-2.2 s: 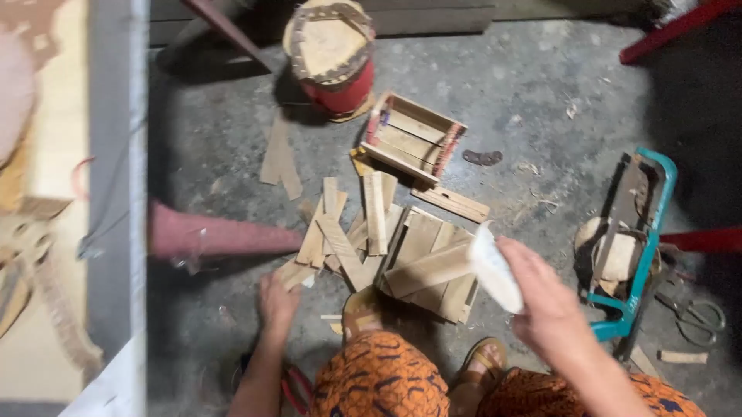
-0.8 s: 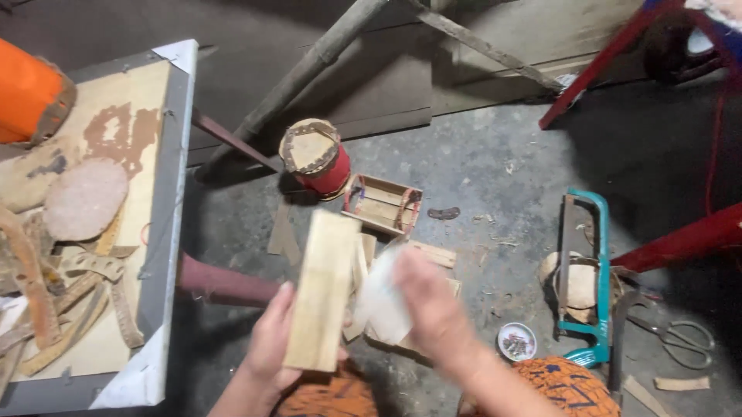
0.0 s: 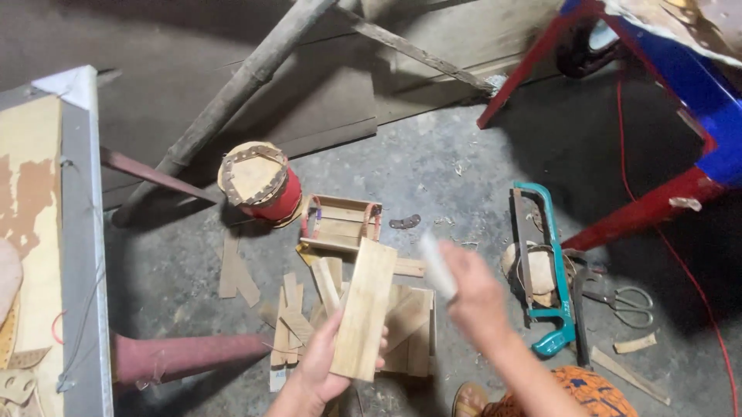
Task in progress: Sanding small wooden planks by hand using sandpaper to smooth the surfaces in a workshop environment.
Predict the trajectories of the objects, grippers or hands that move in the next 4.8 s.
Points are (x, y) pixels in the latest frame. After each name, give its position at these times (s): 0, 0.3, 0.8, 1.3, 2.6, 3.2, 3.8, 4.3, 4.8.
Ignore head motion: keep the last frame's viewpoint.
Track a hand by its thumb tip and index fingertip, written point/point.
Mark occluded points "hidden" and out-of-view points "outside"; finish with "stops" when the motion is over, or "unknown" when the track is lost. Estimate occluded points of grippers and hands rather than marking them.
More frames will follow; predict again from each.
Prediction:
light wooden plank: (364, 309) (362, 312) (370, 333) (377, 329) (381, 335) (401, 328) (379, 334) (392, 300) (383, 314)
white-backed maroon sandpaper: (437, 266) (365, 322) (393, 272) (370, 330) (392, 324) (447, 252) (406, 289) (372, 349) (392, 317)
left hand: (343, 303)/(385, 311) (343, 307)/(375, 306) (349, 317)/(391, 330) (367, 328)/(374, 327) (375, 344)/(385, 322) (380, 348)/(411, 365) (383, 363)/(394, 347) (380, 324)/(391, 310) (356, 324)/(377, 322)
right hand: (457, 289)/(440, 242) (361, 305)/(361, 291) (425, 284)/(390, 261) (374, 336)/(364, 309) (386, 316)/(385, 294) (442, 275)/(441, 281) (411, 269)/(409, 256) (384, 351)/(372, 334) (408, 315)/(385, 307)

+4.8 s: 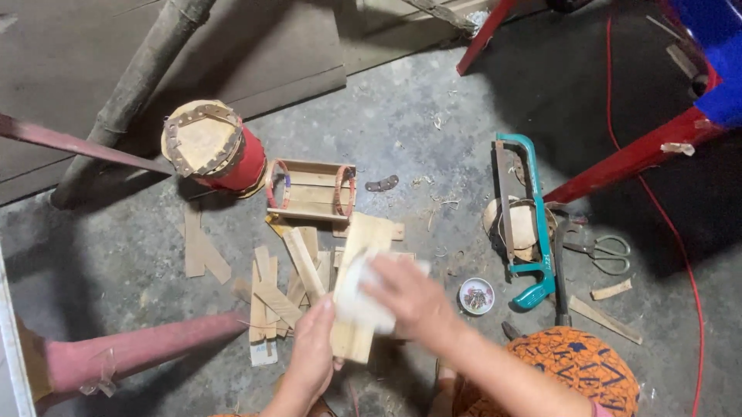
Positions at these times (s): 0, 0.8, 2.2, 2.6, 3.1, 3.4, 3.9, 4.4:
light wooden plank: (361, 287) (369, 302) (385, 303) (376, 272) (378, 279) (379, 279) (366, 296) (379, 280)
white-backed maroon sandpaper: (369, 292) (388, 264) (440, 213) (448, 213) (355, 295) (362, 296) (384, 260) (346, 321)
left hand: (331, 301)/(355, 297) (339, 315)/(359, 303) (352, 314)/(367, 308) (354, 324)/(357, 291) (364, 333)/(364, 297) (363, 333)/(366, 303) (365, 329)/(370, 299) (364, 331)/(374, 310)
right hand: (387, 288)/(360, 284) (398, 268)/(383, 257) (434, 235)/(424, 221) (424, 239)/(424, 226) (371, 291)/(354, 267) (369, 308)/(347, 286) (391, 239)/(379, 236) (357, 327)/(335, 314)

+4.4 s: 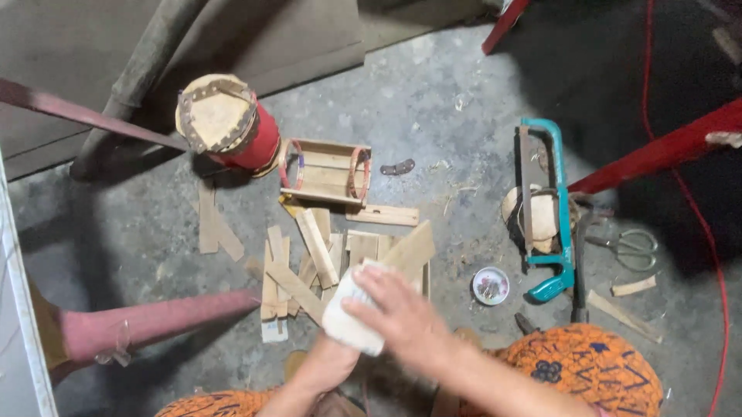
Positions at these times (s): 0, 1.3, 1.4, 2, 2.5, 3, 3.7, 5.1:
light wooden plank: (392, 269) (391, 264) (390, 291) (394, 284) (379, 264) (375, 277) (374, 264) (367, 283)
white-backed maroon sandpaper: (357, 310) (370, 310) (393, 261) (431, 221) (372, 302) (399, 253) (404, 253) (395, 262)
left hand: (375, 321)/(385, 299) (344, 308)/(353, 268) (356, 327)/(364, 282) (357, 325)/(366, 274) (348, 310)/(351, 262) (365, 330)/(359, 270) (355, 317)/(343, 268) (349, 313)/(356, 285)
right hand: (368, 316)/(347, 303) (379, 307)/(362, 300) (393, 248)/(396, 223) (414, 264)/(420, 205) (376, 311)/(364, 291) (400, 245)/(401, 219) (407, 269)/(396, 236) (414, 243)/(396, 255)

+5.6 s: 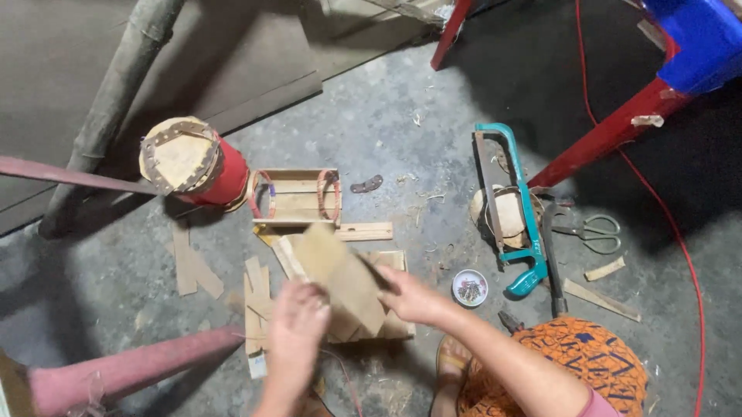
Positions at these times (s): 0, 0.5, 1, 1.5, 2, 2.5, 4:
light wooden plank: (342, 280) (322, 298) (331, 295) (353, 291) (380, 331) (362, 316) (351, 320)
white-backed maroon sandpaper: (377, 276) (377, 266) (347, 322) (364, 310) (393, 260) (380, 304) (376, 266)
left hand: (328, 310)/(305, 281) (337, 322)/(344, 304) (329, 336)/(347, 327) (368, 335)/(365, 318) (393, 355)/(392, 346) (374, 342)/(383, 333) (353, 356)/(361, 348)
right hand: (372, 296)/(360, 263) (387, 282)/(374, 246) (343, 358)/(335, 318) (370, 272)/(374, 243) (409, 214)/(406, 197) (366, 244)/(367, 218) (407, 272)/(366, 252)

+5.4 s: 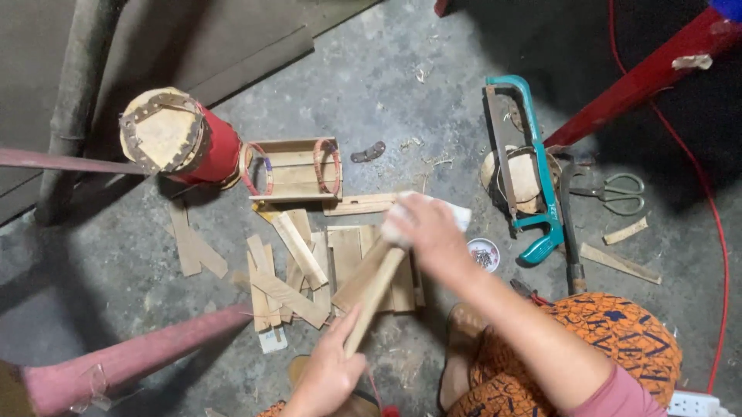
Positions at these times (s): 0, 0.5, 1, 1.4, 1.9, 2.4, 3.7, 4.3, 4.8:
light wooden plank: (373, 297) (355, 304) (358, 315) (346, 305) (355, 320) (365, 317) (349, 303) (346, 299) (346, 313)
white-backed maroon sandpaper: (417, 220) (375, 298) (398, 232) (364, 317) (402, 224) (402, 222) (393, 244) (366, 304) (385, 260)
left hand: (366, 361)/(360, 303) (368, 341)/(354, 314) (356, 344)/(356, 315) (359, 352)/(347, 293) (339, 374)/(356, 313) (356, 371)/(372, 328) (375, 354)/(345, 306) (347, 345)/(343, 306) (326, 332)/(343, 310)
right hand: (388, 214)/(391, 195) (383, 309)/(343, 306) (380, 216)/(375, 215) (350, 325)/(343, 316) (389, 217)/(417, 242) (407, 230)/(380, 221) (383, 259)/(383, 224) (366, 307)/(349, 295) (384, 258)/(362, 254)

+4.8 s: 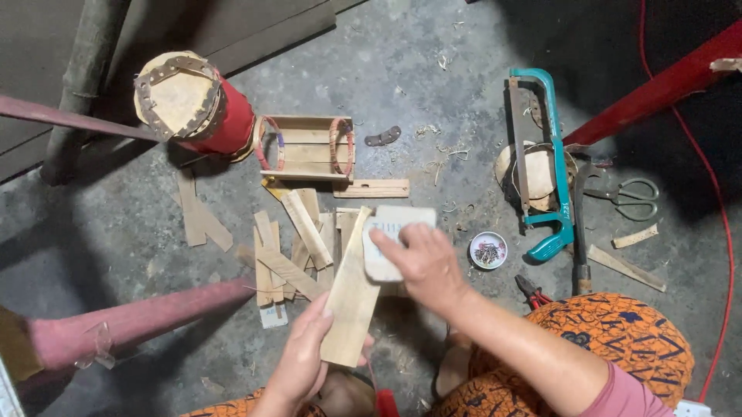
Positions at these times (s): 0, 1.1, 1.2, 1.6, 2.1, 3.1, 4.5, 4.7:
light wooden plank: (352, 292) (353, 306) (351, 281) (355, 284) (353, 303) (353, 308) (355, 329) (350, 277)
white-backed maroon sandpaper: (397, 242) (391, 253) (368, 315) (391, 227) (389, 252) (396, 216) (371, 279) (350, 352)
left hand: (332, 309)/(349, 289) (292, 304)/(359, 298) (286, 300)/(344, 285) (355, 339)/(353, 295) (340, 350)/(354, 292) (361, 328)/(361, 299) (348, 311)/(364, 307) (354, 312)/(368, 306)
right hand: (395, 240)/(373, 234) (364, 249)/(367, 225) (360, 332)/(333, 320) (422, 248)/(383, 203) (387, 265)/(363, 245) (395, 220)/(378, 199) (344, 266)/(333, 268) (347, 343)/(330, 331)

